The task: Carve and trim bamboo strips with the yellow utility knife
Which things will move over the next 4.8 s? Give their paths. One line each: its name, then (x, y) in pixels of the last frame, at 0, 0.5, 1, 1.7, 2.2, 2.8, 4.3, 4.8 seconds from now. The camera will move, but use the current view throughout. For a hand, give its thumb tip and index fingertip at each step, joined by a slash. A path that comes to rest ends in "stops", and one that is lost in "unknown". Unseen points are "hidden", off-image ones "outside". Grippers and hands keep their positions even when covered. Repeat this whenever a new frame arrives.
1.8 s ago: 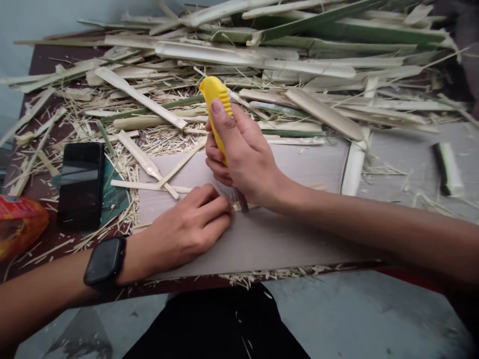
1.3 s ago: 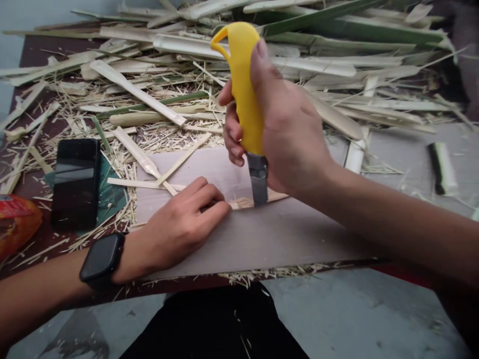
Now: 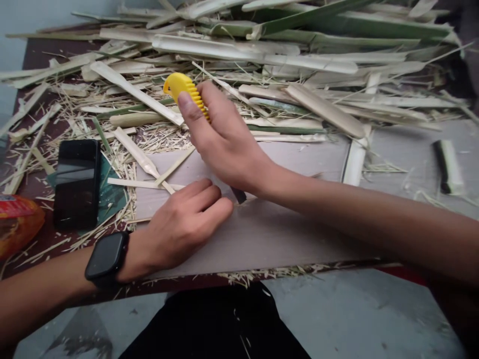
yellow utility knife: (204, 128) (202, 132) (211, 138) (211, 135) (209, 132) (213, 125) hidden (226, 103)
thin flat bamboo strip: (235, 201) (235, 201) (233, 200) (236, 197) (239, 195) (237, 195) (238, 192) (236, 190)
left hand: (224, 208)/(220, 220) (224, 206)/(223, 214) (222, 203)/(220, 215) (222, 201)/(223, 215) (224, 200)/(228, 211) (225, 195)/(215, 212) (222, 192)/(219, 207) (221, 189)/(221, 197)
right hand: (173, 92)/(193, 119) (171, 107)/(192, 125) (188, 109)/(200, 126) (186, 105)/(204, 126) (182, 105)/(202, 128) (181, 86)/(202, 122) unknown

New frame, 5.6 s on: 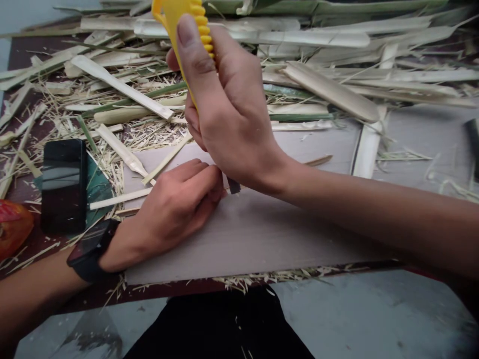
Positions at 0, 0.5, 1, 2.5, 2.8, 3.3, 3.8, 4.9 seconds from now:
yellow utility knife: (196, 80) (194, 76) (186, 105) (185, 114) (187, 116) (176, 113) (174, 113) (177, 108)
left hand: (211, 188)/(212, 201) (214, 189)/(216, 204) (215, 190)/(212, 208) (216, 191)/(203, 214) (215, 191)/(209, 209) (214, 190)/(198, 213) (217, 188)/(202, 210) unknown

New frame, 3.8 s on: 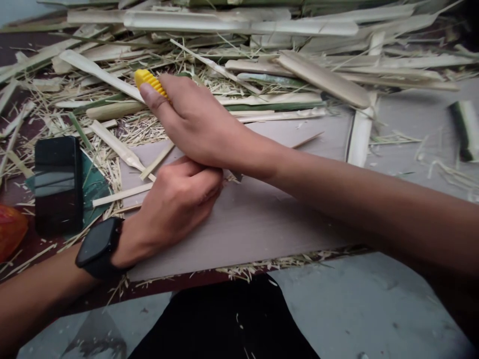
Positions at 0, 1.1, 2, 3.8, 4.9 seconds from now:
yellow utility knife: (169, 104) (172, 99) (182, 106) (171, 97) (190, 97)
right hand: (136, 83)/(159, 115) (142, 76)/(157, 105) (159, 85)/(178, 116) (136, 75)/(154, 102) (167, 82)/(181, 102)

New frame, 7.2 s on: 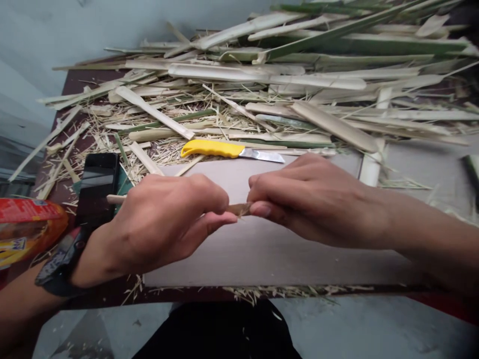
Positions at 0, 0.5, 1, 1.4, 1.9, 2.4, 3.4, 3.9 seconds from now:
thin flat bamboo strip: (238, 209) (235, 224) (241, 219) (239, 213) (235, 254) (238, 227) (239, 272) (238, 215)
left hand: (236, 220)/(205, 227) (219, 227)/(206, 249) (238, 231)/(220, 220) (236, 219)/(196, 220) (227, 247)/(196, 244) (231, 228)/(198, 229) (237, 265)/(206, 255) (221, 216)/(225, 204)
right hand: (247, 206)/(266, 209) (252, 221)/(275, 234) (258, 219)/(263, 226) (266, 196)/(273, 207) (247, 243)/(257, 240) (259, 218)/(255, 214) (256, 265)/(254, 256) (236, 165)/(243, 150)

